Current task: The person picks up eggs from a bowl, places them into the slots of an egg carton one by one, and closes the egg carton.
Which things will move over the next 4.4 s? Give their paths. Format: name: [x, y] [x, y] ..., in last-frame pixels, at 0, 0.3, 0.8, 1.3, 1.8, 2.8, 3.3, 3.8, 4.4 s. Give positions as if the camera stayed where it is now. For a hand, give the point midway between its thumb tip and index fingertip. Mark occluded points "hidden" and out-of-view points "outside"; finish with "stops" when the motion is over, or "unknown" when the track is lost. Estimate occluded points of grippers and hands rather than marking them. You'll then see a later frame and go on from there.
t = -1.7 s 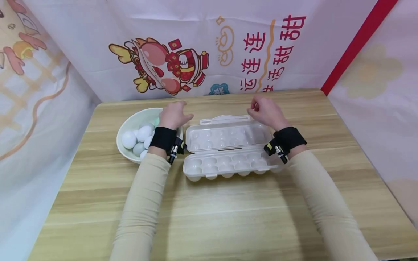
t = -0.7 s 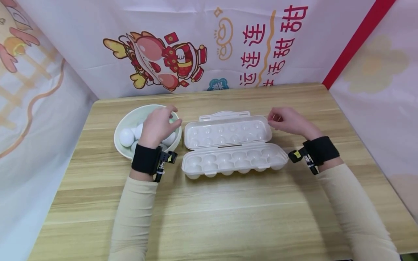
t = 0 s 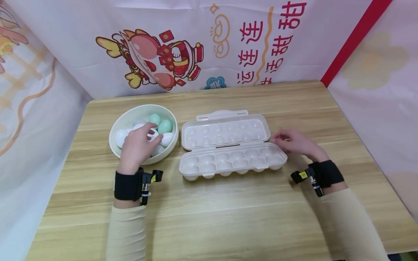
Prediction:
white egg: hidden [148, 141] [148, 141] [148, 141] [146, 141] [151, 137] [180, 135] [234, 133] [268, 139]
left hand: [156, 131] [140, 134] [142, 140] [144, 142] [147, 141] [150, 136] [181, 134] [235, 133] [268, 139]
right hand: [268, 141] [267, 147] [267, 152] [266, 151] [266, 149] [267, 146] stops

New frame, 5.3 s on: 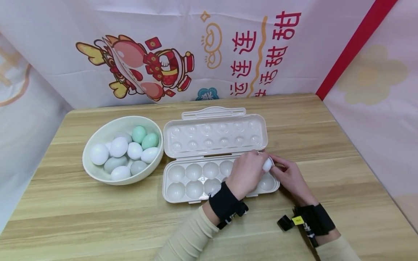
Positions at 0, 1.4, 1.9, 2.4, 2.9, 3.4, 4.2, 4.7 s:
left hand: [263, 164] [261, 162] [251, 155] [241, 146] [221, 134] [202, 128] [155, 123] [121, 129]

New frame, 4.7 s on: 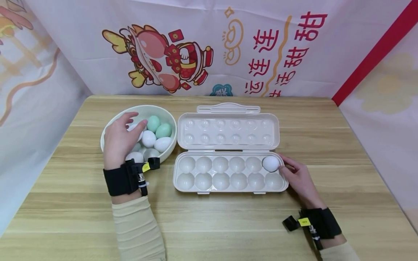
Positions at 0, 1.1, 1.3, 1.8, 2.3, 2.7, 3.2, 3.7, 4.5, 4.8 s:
white egg: [138, 133] [138, 133] [132, 135] [137, 132] [137, 133] [144, 129] [154, 122] [169, 123] hidden hidden
left hand: [139, 117] [139, 122] [141, 126] [141, 135] [138, 133] [142, 132] [155, 124] [168, 127] [195, 137] [203, 141]

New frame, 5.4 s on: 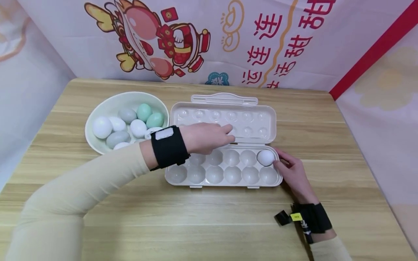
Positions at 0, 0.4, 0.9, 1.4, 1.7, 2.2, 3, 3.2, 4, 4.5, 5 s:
left hand: [219, 145] [234, 152] [244, 157] [252, 159] [259, 158] [249, 160] [252, 159] [253, 158] [241, 144] [224, 141] [212, 142]

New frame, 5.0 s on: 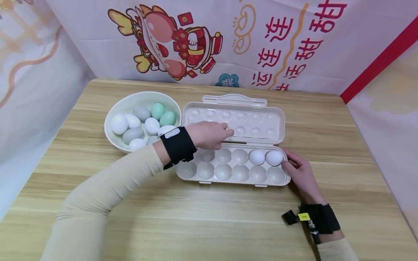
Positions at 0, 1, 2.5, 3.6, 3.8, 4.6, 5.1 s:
white egg: [119, 124] [119, 124] hidden [120, 125] [120, 125] [121, 120] [139, 111]
left hand: [222, 140] [206, 137] [163, 120] [130, 118] [128, 119] [126, 120] [141, 113]

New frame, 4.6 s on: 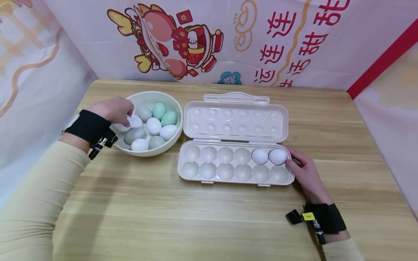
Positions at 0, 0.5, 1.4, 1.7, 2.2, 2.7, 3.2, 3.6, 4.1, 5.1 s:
white egg: [122, 122] [139, 113] [176, 120] [198, 129] [218, 134] [235, 137] [239, 144] [242, 149] [246, 154] [245, 155]
left hand: [127, 121] [142, 114] [179, 121] [197, 132] [217, 137] [233, 138] [245, 145] [245, 147] [246, 151] [245, 153]

